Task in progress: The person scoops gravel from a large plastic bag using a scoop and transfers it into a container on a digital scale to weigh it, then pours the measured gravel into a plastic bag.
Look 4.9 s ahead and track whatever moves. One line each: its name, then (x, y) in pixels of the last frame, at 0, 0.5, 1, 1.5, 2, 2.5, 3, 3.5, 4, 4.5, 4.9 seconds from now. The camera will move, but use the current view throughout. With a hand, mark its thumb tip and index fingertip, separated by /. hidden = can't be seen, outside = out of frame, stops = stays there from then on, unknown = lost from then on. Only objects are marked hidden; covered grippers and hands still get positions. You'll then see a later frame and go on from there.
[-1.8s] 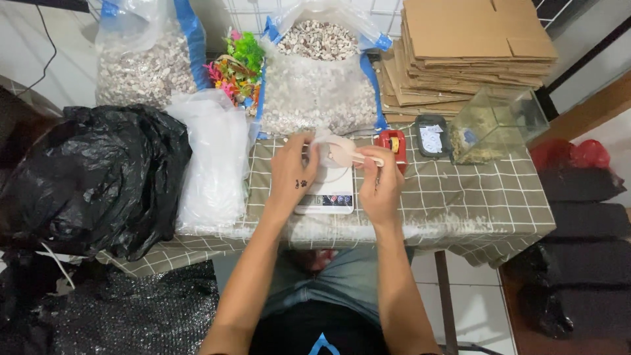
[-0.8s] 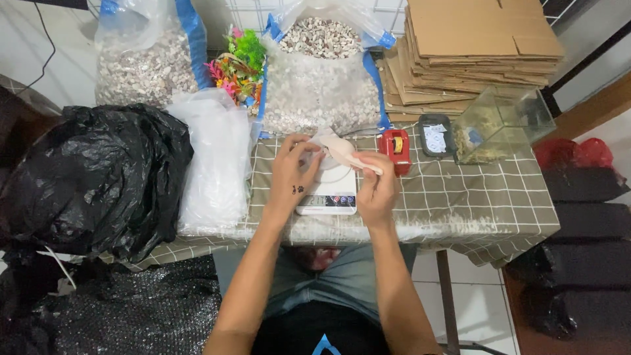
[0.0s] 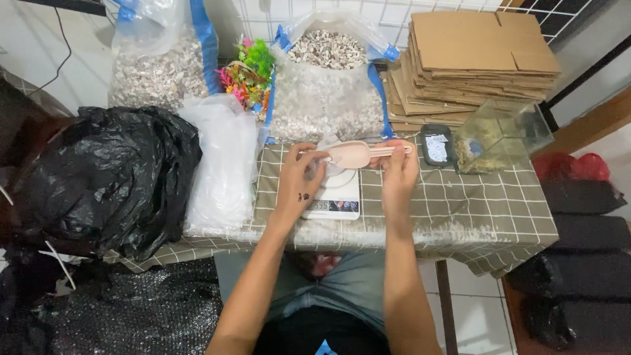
pale pink plastic scoop: (361, 154) (387, 141) (402, 136) (369, 59) (385, 98) (397, 111) (403, 125) (398, 142) (405, 145) stops
small clear plastic bag of gravel: (333, 160) (332, 159) (332, 159) (332, 159) (329, 149) (339, 156) (339, 156) (339, 156) (332, 150) (328, 146) (334, 150)
left hand: (323, 163)/(326, 155) (307, 144)/(307, 134) (284, 151)/(286, 143) (302, 148)/(307, 141) (324, 139)/(328, 137) (328, 161)/(327, 143) (284, 149)/(284, 138) (308, 146)/(311, 137) (331, 121)/(329, 127) (330, 120)/(329, 129) (336, 132)/(336, 127)
right hand: (402, 147)/(390, 144) (436, 144)/(423, 139) (450, 143)/(438, 139) (382, 72)/(378, 57) (414, 107)/(407, 97) (429, 121)/(422, 112) (444, 135)/(434, 127) (444, 142)/(436, 136) (452, 151)/(444, 143) stops

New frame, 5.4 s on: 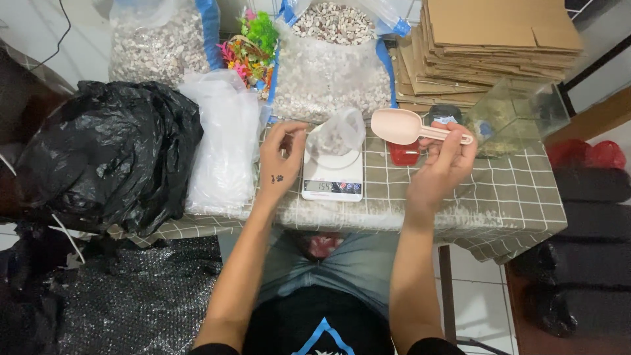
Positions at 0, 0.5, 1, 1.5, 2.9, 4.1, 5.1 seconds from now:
pale pink plastic scoop: (409, 128) (401, 133) (363, 131) (360, 132) (391, 131) (392, 129) (408, 130)
left hand: (302, 130)/(307, 123) (302, 135)/(308, 129) (347, 132)/(347, 114) (336, 158)/(329, 122) (274, 135)/(281, 122) (285, 132)/(297, 124) (286, 134)/(298, 129)
right hand: (461, 135)/(453, 127) (450, 136)/(441, 130) (389, 132)/(386, 128) (394, 120)/(389, 123) (433, 128)/(426, 129) (433, 127)/(424, 128) (457, 134)/(446, 135)

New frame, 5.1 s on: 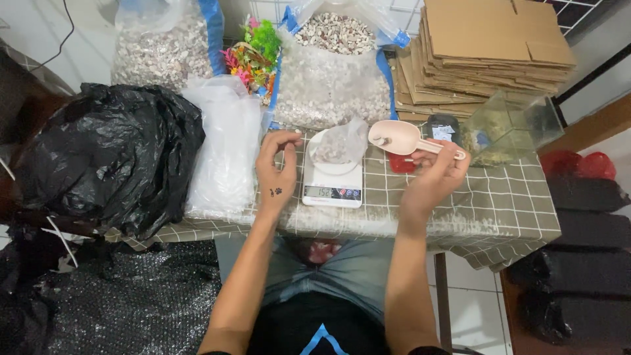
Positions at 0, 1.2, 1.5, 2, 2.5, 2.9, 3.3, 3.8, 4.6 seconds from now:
pale pink plastic scoop: (407, 139) (390, 39) (407, 140) (361, 142) (360, 143) (360, 143) (400, 139) (408, 139) (403, 138)
left hand: (288, 141)/(300, 136) (308, 148)/(312, 127) (308, 146)/(314, 128) (321, 157)/(326, 132) (321, 155)/(323, 135) (323, 155)/(325, 141) (308, 146)/(317, 138) (313, 147)/(321, 139) (353, 174)/(354, 122)
right hand: (455, 145)/(444, 144) (395, 47)/(397, 37) (462, 145)/(446, 141) (403, 129)/(394, 131) (399, 131)/(392, 132) (403, 130)/(394, 133) (448, 137)/(437, 138) (461, 141)/(449, 143) (454, 142)/(443, 143)

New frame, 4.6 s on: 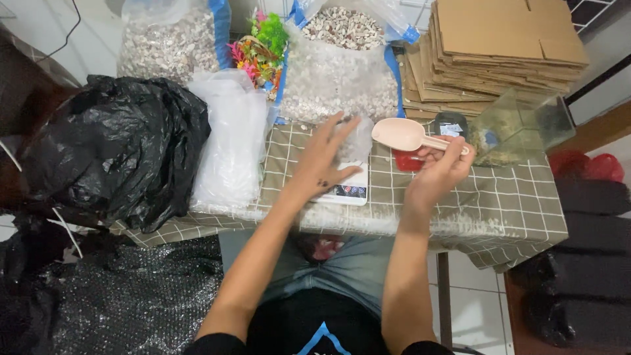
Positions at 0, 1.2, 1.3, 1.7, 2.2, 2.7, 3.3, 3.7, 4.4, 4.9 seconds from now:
pale pink plastic scoop: (411, 136) (419, 138) (418, 138) (416, 131) (399, 60) (372, 138) (370, 141) (368, 139) (367, 140) (394, 138)
small clear plastic bag of gravel: (353, 143) (346, 141) stops
left hand: (360, 171)/(362, 118) (294, 136)/(293, 115) (294, 134)/(293, 116) (299, 134)/(301, 119) (306, 136)/(313, 126) (332, 153)/(333, 132) (351, 121)/(354, 107) (322, 137)/(322, 119) (326, 147)/(328, 135) (315, 140)/(322, 131)
right hand: (464, 141)/(452, 142) (472, 144)/(458, 144) (472, 144)/(458, 145) (467, 138)/(455, 138) (424, 69)/(421, 60) (416, 130)/(399, 132) (407, 136)/(397, 138) (407, 129)/(397, 134) (414, 131)/(396, 132) (438, 138)/(420, 137)

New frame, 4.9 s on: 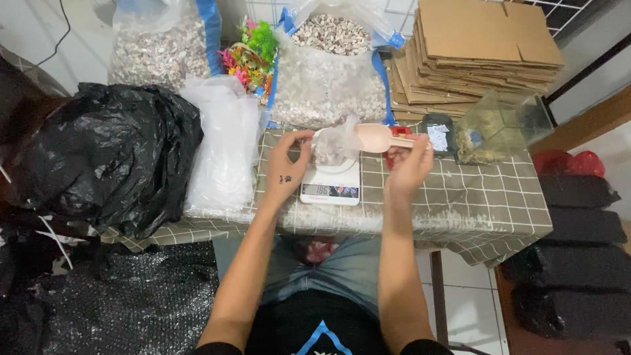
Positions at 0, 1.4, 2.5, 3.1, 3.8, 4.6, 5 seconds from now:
pale pink plastic scoop: (384, 139) (393, 53) (323, 4) (321, 4) outside stops
left hand: (307, 142)/(314, 133) (311, 94)/(318, 90) (317, 2)/outside (322, 6)/outside outside (324, 133)/(328, 120) (335, 148)/(337, 130)
right hand: (426, 138)/(409, 138) (430, 51)/(424, 48) (339, 5)/outside (337, 3)/outside (369, 11)/outside (345, 131)/(354, 128) (341, 129)/(349, 131)

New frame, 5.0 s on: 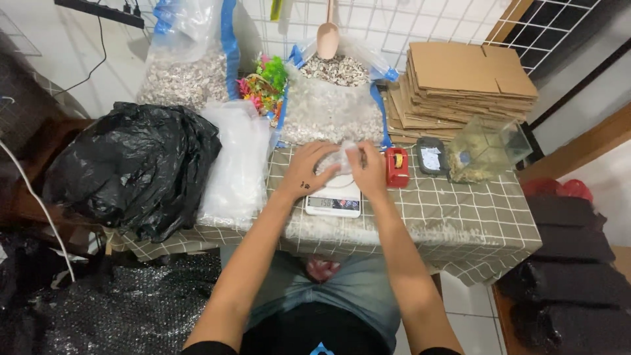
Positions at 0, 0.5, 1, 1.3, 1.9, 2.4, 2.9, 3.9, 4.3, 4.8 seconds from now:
small clear plastic bag of gravel: (337, 160) (344, 154) (330, 159) (336, 161) (345, 166) (344, 169) (344, 172) (337, 174) (330, 171) (326, 176)
left hand: (339, 166)/(341, 151) (329, 150)/(335, 149) (311, 144)/(315, 150) (339, 168)/(327, 150) (333, 156)/(332, 164) (331, 154)/(331, 160) (334, 156)/(333, 162) (327, 150)/(325, 155) (317, 141)/(319, 149) (320, 145)/(319, 156)
right hand: (344, 150)/(351, 152) (368, 138)/(370, 132) (342, 154)/(348, 146) (363, 148)/(359, 148) (376, 141)/(370, 145) (355, 142)/(347, 135) (355, 147)/(360, 139) (349, 166)/(354, 160) (340, 181)/(359, 180) (337, 186)/(332, 181)

